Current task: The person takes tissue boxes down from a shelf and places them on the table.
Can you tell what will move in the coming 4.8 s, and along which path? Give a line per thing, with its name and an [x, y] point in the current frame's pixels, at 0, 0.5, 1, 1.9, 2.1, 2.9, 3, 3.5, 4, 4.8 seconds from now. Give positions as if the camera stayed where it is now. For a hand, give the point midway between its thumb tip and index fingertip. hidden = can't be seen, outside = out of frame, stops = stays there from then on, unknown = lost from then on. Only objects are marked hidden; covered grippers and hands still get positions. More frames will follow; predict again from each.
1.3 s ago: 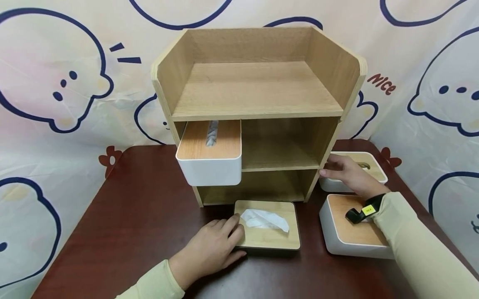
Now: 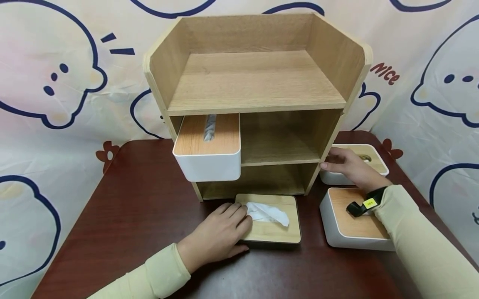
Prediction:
dark tissue box with bamboo lid: [268, 220] [269, 223] [270, 226] [271, 230] [271, 230] stops
left hand: [241, 236] [240, 240] [241, 244] [242, 234] [242, 233] [243, 211] [242, 207] [238, 191] [236, 173] [236, 164]

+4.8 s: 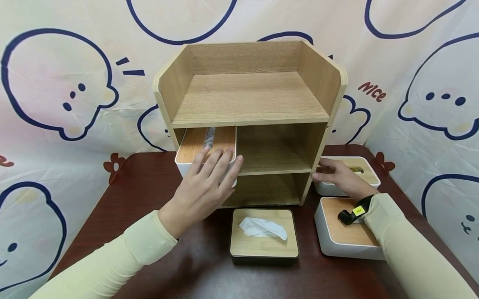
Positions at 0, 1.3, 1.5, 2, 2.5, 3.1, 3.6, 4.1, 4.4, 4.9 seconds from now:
white tissue box with orange wood lid: [207, 151] [208, 151] [212, 151] [219, 152] [239, 153] [235, 153] [232, 156] [242, 168] [248, 171] [240, 170]
left hand: [231, 170] [231, 166] [231, 168] [229, 175] [218, 176] [202, 167] [193, 165] [201, 176] [207, 178] [202, 184]

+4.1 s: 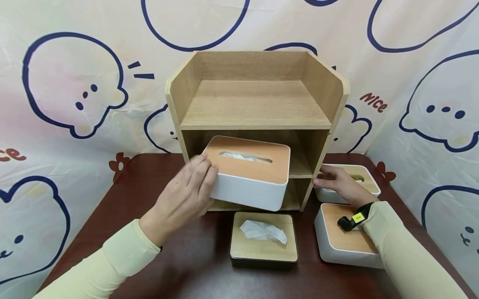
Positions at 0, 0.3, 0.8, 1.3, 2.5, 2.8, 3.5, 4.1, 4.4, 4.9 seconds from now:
white tissue box with orange wood lid: [246, 170] [252, 173] [244, 172] [238, 176] [216, 183] [214, 187] [205, 194] [195, 201] [192, 204] [184, 209]
left hand: [207, 176] [213, 178] [208, 183] [203, 190] [182, 202] [179, 206] [169, 215] [159, 223] [156, 226] [152, 232]

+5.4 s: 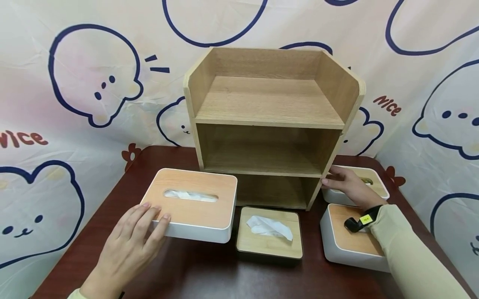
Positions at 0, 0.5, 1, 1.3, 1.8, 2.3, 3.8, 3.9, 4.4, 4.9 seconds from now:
white tissue box with orange wood lid: [189, 203] [187, 206] [184, 208] [185, 211] [187, 215] [188, 216] [185, 219] [184, 220] [182, 220] [179, 225]
left hand: [158, 226] [155, 230] [154, 230] [154, 231] [155, 231] [156, 230] [154, 230] [154, 230] [153, 233] [151, 243]

